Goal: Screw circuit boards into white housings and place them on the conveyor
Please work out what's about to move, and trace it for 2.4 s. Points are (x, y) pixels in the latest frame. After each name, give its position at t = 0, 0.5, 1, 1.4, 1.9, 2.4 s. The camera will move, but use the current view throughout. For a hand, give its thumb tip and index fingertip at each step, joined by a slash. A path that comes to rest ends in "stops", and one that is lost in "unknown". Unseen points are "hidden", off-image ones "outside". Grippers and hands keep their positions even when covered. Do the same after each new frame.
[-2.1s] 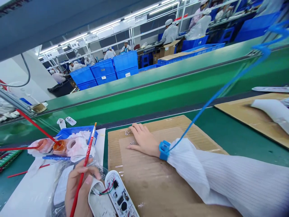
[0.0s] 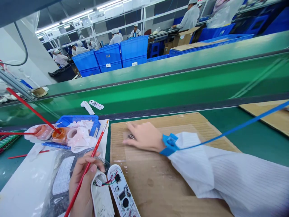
red-handled paintbrush: (88, 166) (87, 165) (86, 165) (86, 165) (82, 161) (81, 173)
white housing with wired circuit board: (114, 193) (113, 191) (113, 191) (113, 191) (104, 185) (106, 196)
white housing with wired circuit board: (92, 106) (92, 106) (92, 106) (92, 106) (110, 103) (122, 101)
bunch of small metal springs: (131, 137) (124, 130) (132, 128) (136, 124) stops
left hand: (96, 162)/(93, 160) (94, 161)/(91, 158) (94, 161)/(92, 159) (94, 162)/(92, 160) (86, 160)/(86, 158) (88, 163)/(89, 160)
right hand: (121, 140)/(129, 130) (125, 129)/(122, 132) (134, 126)/(126, 128) (137, 113)/(134, 115) unknown

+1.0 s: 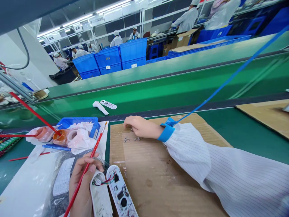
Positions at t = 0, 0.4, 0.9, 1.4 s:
red-handled paintbrush: (87, 167) (87, 167) (82, 163) (82, 175)
white housing with wired circuit board: (113, 193) (113, 192) (104, 186) (107, 198)
white housing with wired circuit board: (104, 107) (104, 107) (114, 104) (121, 103)
bunch of small metal springs: (131, 129) (136, 125) stops
left hand: (94, 162)/(92, 160) (94, 164)/(92, 161) (86, 161)/(86, 160) (88, 164)/(90, 162)
right hand: (133, 127)/(125, 130) (136, 115)/(134, 117) unknown

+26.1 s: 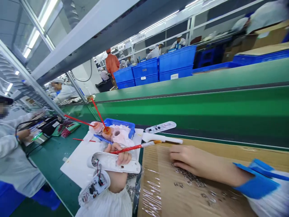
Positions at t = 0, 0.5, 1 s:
right hand: (172, 159)/(174, 168) (172, 162)/(176, 168) (161, 172)/(155, 176)

